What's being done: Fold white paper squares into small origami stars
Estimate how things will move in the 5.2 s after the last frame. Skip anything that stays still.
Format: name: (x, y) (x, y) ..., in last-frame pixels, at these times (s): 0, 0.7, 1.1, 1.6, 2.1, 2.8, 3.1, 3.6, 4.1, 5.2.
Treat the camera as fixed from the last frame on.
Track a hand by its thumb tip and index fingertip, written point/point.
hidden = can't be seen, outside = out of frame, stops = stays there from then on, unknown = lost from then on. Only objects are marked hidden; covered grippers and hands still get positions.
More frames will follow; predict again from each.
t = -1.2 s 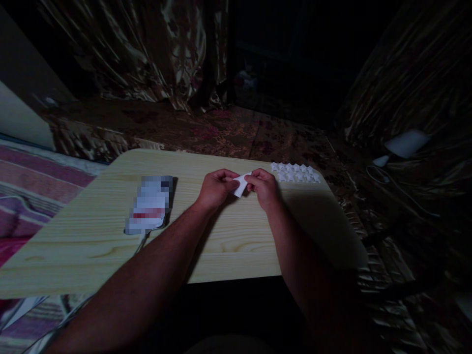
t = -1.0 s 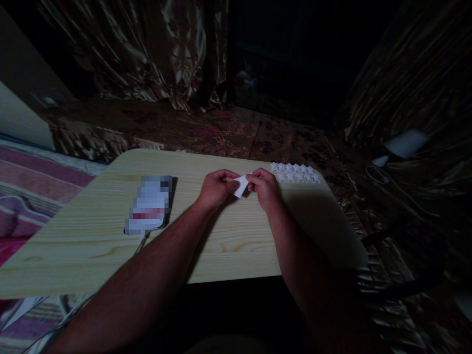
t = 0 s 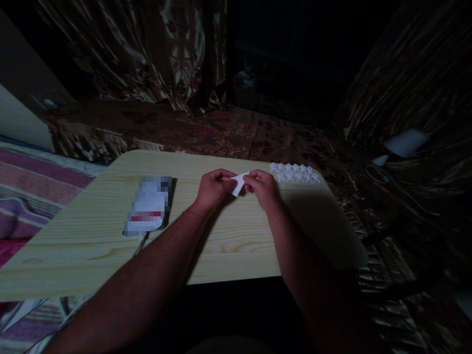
folded white paper: (239, 183) (240, 183) (241, 184) (241, 184) (239, 181) (242, 183) (239, 181) (238, 182) (234, 178) (232, 175)
left hand: (239, 182)/(235, 178) (239, 181)/(236, 178) (240, 182)/(238, 178) (239, 183)/(236, 179) (237, 181)/(235, 177) (241, 183)/(237, 179) (237, 181)/(234, 176) (235, 181)/(233, 176) (232, 179)/(229, 173) (231, 177)/(226, 170)
right hand: (244, 176)/(247, 179) (244, 177)/(246, 180) (243, 177)/(248, 182) (254, 169)/(251, 176) (242, 177)/(244, 182) (251, 173)/(252, 175) (240, 178)/(242, 182) (239, 180)/(242, 185) (234, 182)/(238, 188) (230, 183)/(236, 190)

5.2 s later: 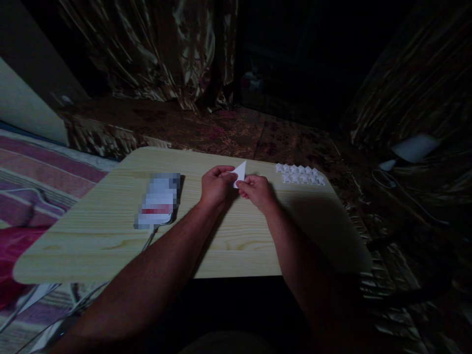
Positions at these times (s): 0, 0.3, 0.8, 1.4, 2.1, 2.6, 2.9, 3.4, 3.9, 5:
folded white paper: (239, 174) (239, 173) (237, 174) (237, 173) (231, 187) (241, 177) (246, 177) (246, 176) (245, 180) (243, 182)
left hand: (238, 176)/(233, 169) (237, 175)/(232, 169) (235, 173)/(231, 168) (243, 181)/(243, 176) (227, 170)/(224, 170) (242, 179)/(238, 179) (246, 182)/(243, 176) (242, 179)/(241, 174) stops
right hand: (237, 182)/(242, 189) (236, 182)/(243, 189) (242, 177)/(242, 183) (242, 181)/(244, 186) (236, 190)/(239, 193) (245, 181)/(248, 185) (247, 178)/(251, 182) (247, 178)/(248, 183) (247, 179)/(247, 179) (253, 176)/(252, 175)

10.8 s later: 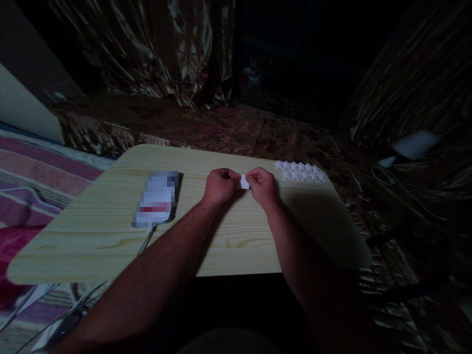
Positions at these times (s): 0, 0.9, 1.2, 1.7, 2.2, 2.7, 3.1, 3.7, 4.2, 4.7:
folded white paper: (244, 182) (246, 186) (255, 178) (254, 180) (250, 182) (248, 184) (249, 184) (255, 178) (246, 176) (244, 183)
left hand: (240, 177)/(239, 179) (245, 185)/(238, 192) (244, 181)/(239, 190) (245, 177)/(243, 187) (247, 182)/(241, 191) (246, 185)/(241, 194) (247, 186)/(245, 192) (247, 190)/(242, 196) (245, 180)/(240, 182) (241, 180)/(240, 182)
right hand: (247, 175)/(247, 177) (248, 178)/(249, 179) (258, 172)/(259, 175) (257, 173)/(258, 175) (252, 176)/(254, 178) (250, 177)/(252, 179) (251, 177)/(252, 179) (259, 173)/(259, 174) (253, 172)/(253, 174) (247, 179)/(246, 180)

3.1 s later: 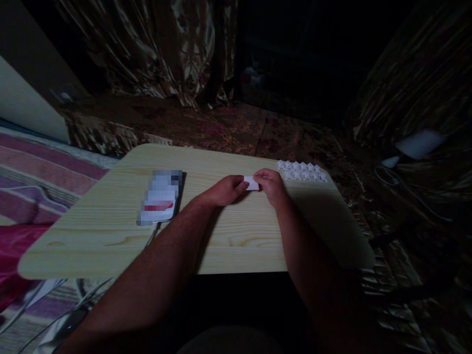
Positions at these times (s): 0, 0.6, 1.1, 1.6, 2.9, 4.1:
left hand: (250, 185)/(248, 191) (250, 189)/(245, 195) (248, 179)/(243, 181) (244, 179)/(243, 181) (243, 174)/(242, 176) (243, 178)/(242, 169)

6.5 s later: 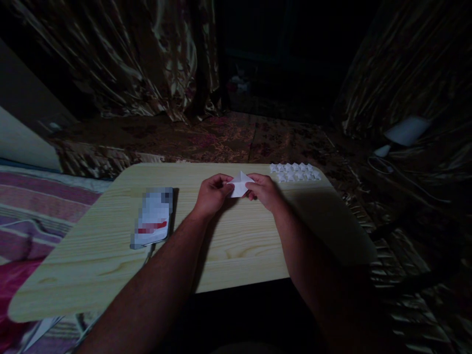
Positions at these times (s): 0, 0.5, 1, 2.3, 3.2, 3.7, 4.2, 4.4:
left hand: (235, 186)/(233, 182) (234, 186)/(233, 182) (237, 187)/(232, 184) (242, 192)/(239, 191) stops
right hand: (245, 186)/(240, 181) (247, 186)/(241, 183) (244, 184)/(243, 184) (242, 187)/(241, 189) (241, 187)/(241, 189) (241, 188)/(242, 189) stops

